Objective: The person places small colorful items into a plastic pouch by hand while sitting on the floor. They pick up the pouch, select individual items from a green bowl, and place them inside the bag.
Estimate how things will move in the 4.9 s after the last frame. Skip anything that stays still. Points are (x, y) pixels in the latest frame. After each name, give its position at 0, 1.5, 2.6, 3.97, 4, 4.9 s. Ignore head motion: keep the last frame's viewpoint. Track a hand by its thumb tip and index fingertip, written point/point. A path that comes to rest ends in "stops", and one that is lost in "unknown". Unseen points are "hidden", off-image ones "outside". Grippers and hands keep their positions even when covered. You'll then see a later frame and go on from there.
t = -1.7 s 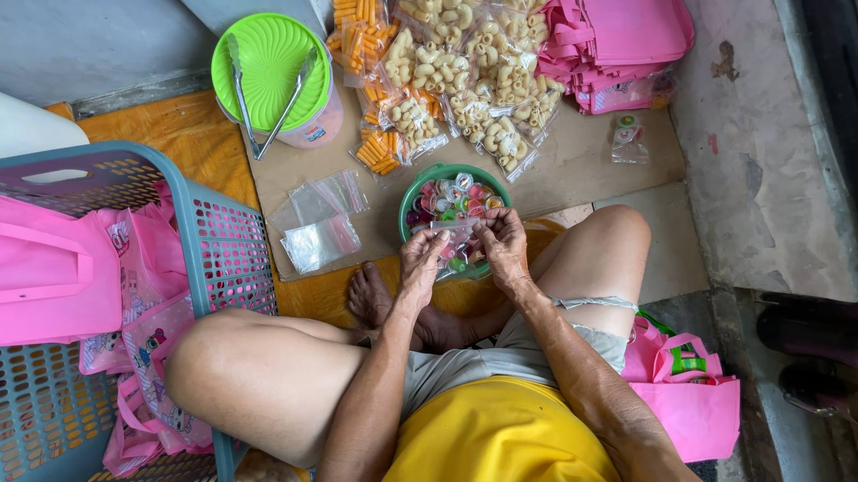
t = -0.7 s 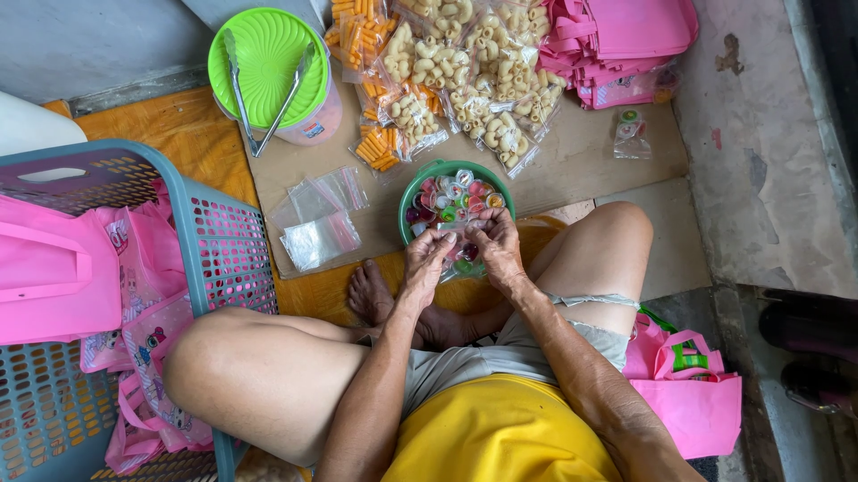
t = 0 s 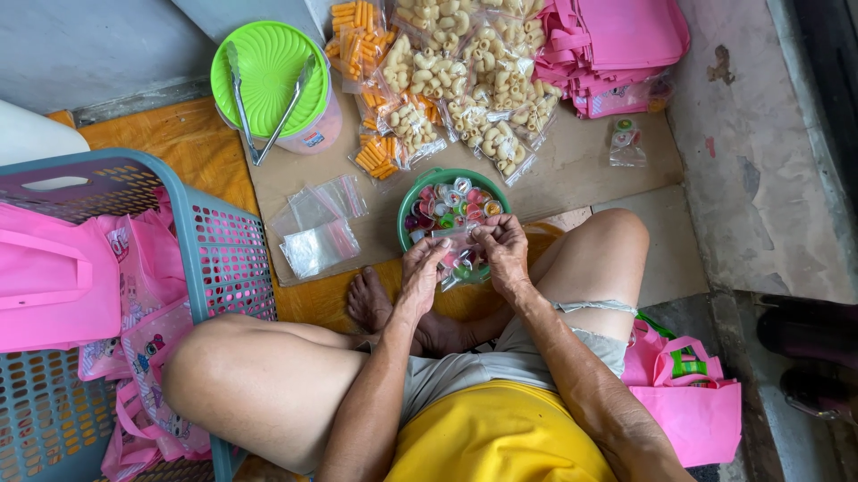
clear zip pouch: (460, 257) (463, 245) (598, 140) stops
clear zip pouch: hidden hidden hidden (455, 241) (454, 241) (412, 245)
left hand: (452, 238)/(451, 242) (450, 234)/(446, 223) (346, 242)/(339, 244) (457, 240)/(435, 241) (460, 243)/(438, 243) (415, 236)/(407, 246)
right hand: (473, 229)/(486, 220) (480, 227)/(493, 224) (477, 256)/(501, 229) (461, 225)/(462, 238) (463, 227)/(466, 240) (463, 250)/(460, 239)

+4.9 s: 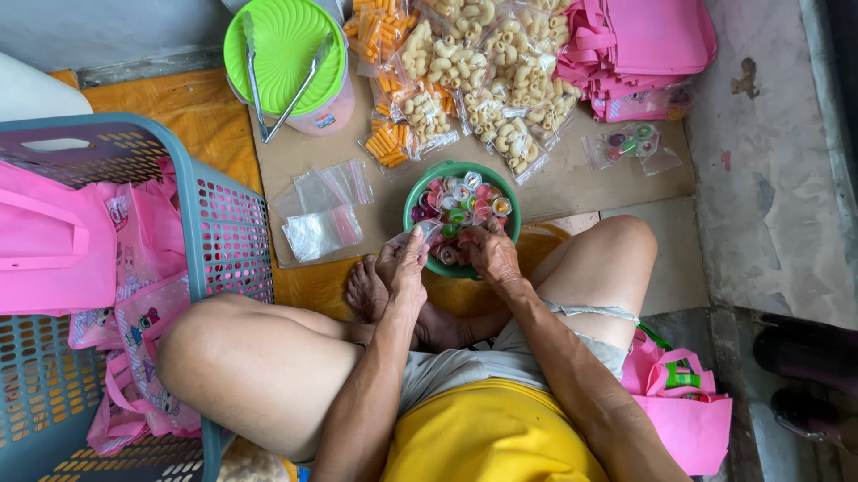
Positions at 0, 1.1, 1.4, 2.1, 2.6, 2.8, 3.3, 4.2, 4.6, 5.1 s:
clear zip pouch: (417, 238) (433, 233) (433, 236) (405, 223) (409, 229) (418, 232) (417, 226) (405, 238) (407, 236) (415, 237)
red jelly cup: hidden (451, 234) (447, 232) (408, 217) (416, 221) (424, 226) (421, 216) (407, 230) stops
white jelly cup: hidden hidden hidden hidden (467, 222) (445, 237) (438, 234) hidden hidden hidden
left hand: (420, 229)/(412, 239) (451, 226)/(445, 227) (469, 237)/(451, 223) (417, 219)/(408, 212) (418, 221)/(414, 217) (427, 224)/(419, 218) (425, 219)/(421, 213) (412, 222)/(408, 223) (412, 220)/(410, 222) (413, 220)/(416, 224)
right hand: (467, 247)/(465, 236) (456, 243)/(462, 234) (455, 240)/(458, 234) (444, 261)/(444, 251) (457, 237)/(461, 215) (447, 244)/(448, 225) (438, 236)/(439, 233) (446, 249)/(450, 231) (432, 250)/(444, 235) (437, 246)/(446, 230)

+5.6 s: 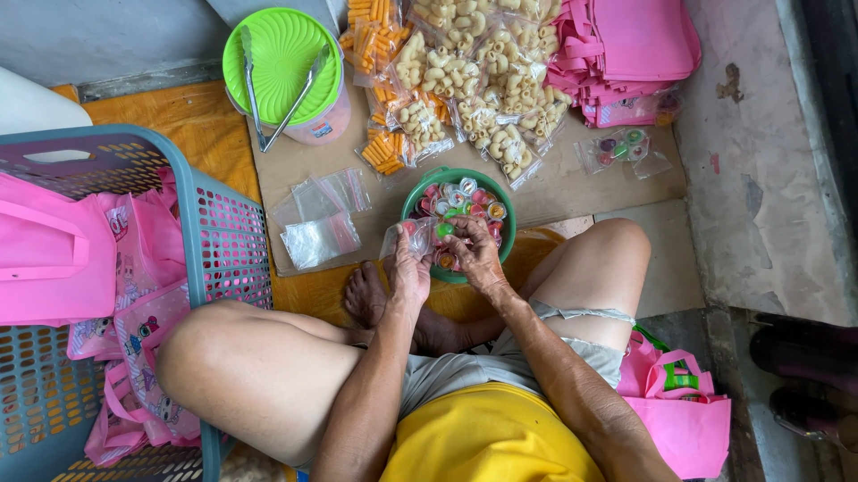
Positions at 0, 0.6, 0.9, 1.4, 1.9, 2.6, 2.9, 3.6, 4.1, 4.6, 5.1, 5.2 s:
clear zip pouch: (409, 240) (415, 238) (422, 236) (424, 236) (423, 234) (455, 244) (457, 252) stops
red jelly cup: (409, 229) (415, 228) (422, 229) (414, 228) (407, 226) (442, 255) (448, 268) hidden hidden hidden hidden hidden
green jelly cup: (444, 230) (438, 234) (441, 231) (430, 228) (428, 226) (455, 238) (449, 251) stops
left hand: (403, 222)/(413, 228) (424, 223)/(424, 224) (431, 226)/(428, 226) (438, 230)/(427, 222) (421, 227)/(424, 226) (435, 227)/(433, 220) (452, 230)/(451, 234) (445, 228)/(446, 233) (448, 231)/(449, 237) (452, 232)/(454, 239) stops
right hand: (446, 237)/(447, 224) (445, 241)/(445, 223) (441, 241)/(445, 227) (447, 245)/(442, 244) (446, 243)/(440, 245) (467, 235)/(472, 232) (465, 240)/(473, 225) (474, 232)/(481, 224) stops

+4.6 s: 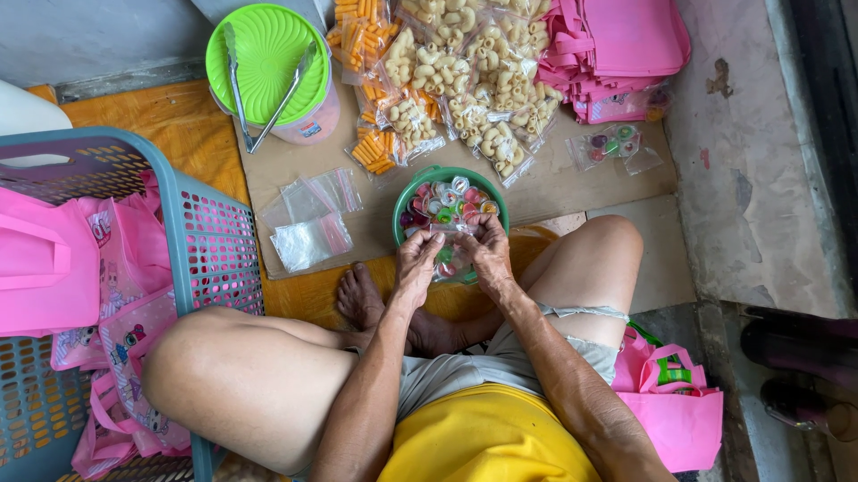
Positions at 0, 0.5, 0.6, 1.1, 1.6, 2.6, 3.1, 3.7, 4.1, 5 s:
clear zip pouch: (452, 253) (451, 253) (453, 252) (454, 249) (451, 249) (516, 192) (559, 143) stops
clear zip pouch: hidden hidden hidden hidden hidden hidden hidden (314, 243) (355, 186) (392, 232)
green jelly cup: (444, 254) (442, 255) (443, 256) (451, 259) (452, 253) (508, 187) (563, 143) stops
left hand: (444, 233)/(446, 240) (445, 234)/(446, 240) (448, 236)/(443, 237) (448, 244)/(432, 226) (432, 238)/(418, 228) (389, 211)/(401, 225) (330, 229)/(315, 228) (311, 240)/(310, 243) (362, 178)/(334, 190) (407, 231)/(393, 240)
right hand: (456, 234)/(468, 223) (462, 234)/(473, 224) (463, 235)/(473, 224) (459, 241)/(468, 227) (472, 232)/(481, 223) (495, 214)/(500, 208) (465, 250)/(481, 231) (469, 249)/(480, 231) (446, 230)/(449, 231) (449, 258)/(458, 250)

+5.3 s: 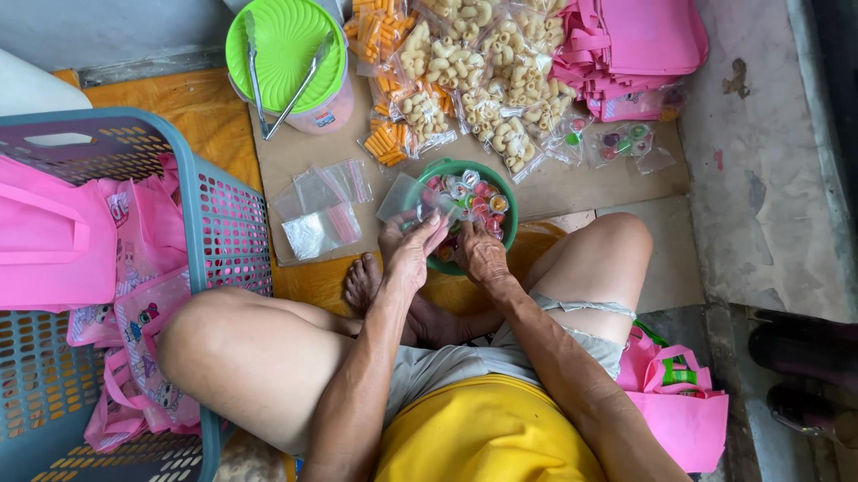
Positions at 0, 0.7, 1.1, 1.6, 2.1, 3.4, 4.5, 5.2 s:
clear zip pouch: (416, 204) (410, 209) (417, 210) (429, 211) (427, 210) (427, 214) (399, 212) (419, 213)
left hand: (441, 215)/(420, 214) (436, 211)/(424, 217) (444, 213)/(436, 213) (441, 211)/(446, 216) (454, 217)/(449, 211) (444, 212)/(432, 204) (401, 200)/(396, 196) (432, 213)/(423, 204)
right hand: (459, 248)/(466, 234) (457, 227)/(459, 217) (454, 229)/(455, 218) (453, 231)/(456, 215) (456, 226)/(460, 216) (460, 230)/(458, 220) (454, 246)/(452, 241) (463, 220)/(464, 220)

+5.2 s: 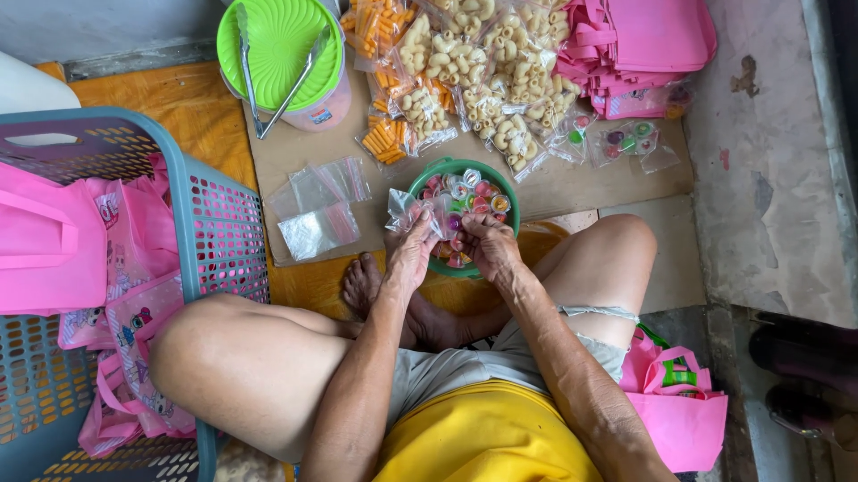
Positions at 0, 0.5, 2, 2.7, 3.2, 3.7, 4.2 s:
purple jelly cup: (454, 221) (440, 224) (426, 230) (436, 230) (436, 227) (431, 227) (429, 230)
white jelly cup: hidden hidden (448, 220) (443, 216) (433, 210) stops
left hand: (430, 215)/(421, 204) (433, 214)/(427, 209) (424, 214)/(420, 212) (445, 217)/(431, 207) (433, 212)/(431, 208) (417, 206)/(428, 205) (409, 207)/(423, 201)
right hand: (462, 221)/(463, 221) (435, 232)/(445, 221) (458, 221)/(458, 209) (446, 230)/(449, 219) (441, 232)/(446, 219) (439, 238)/(443, 231) (449, 234)/(443, 221)

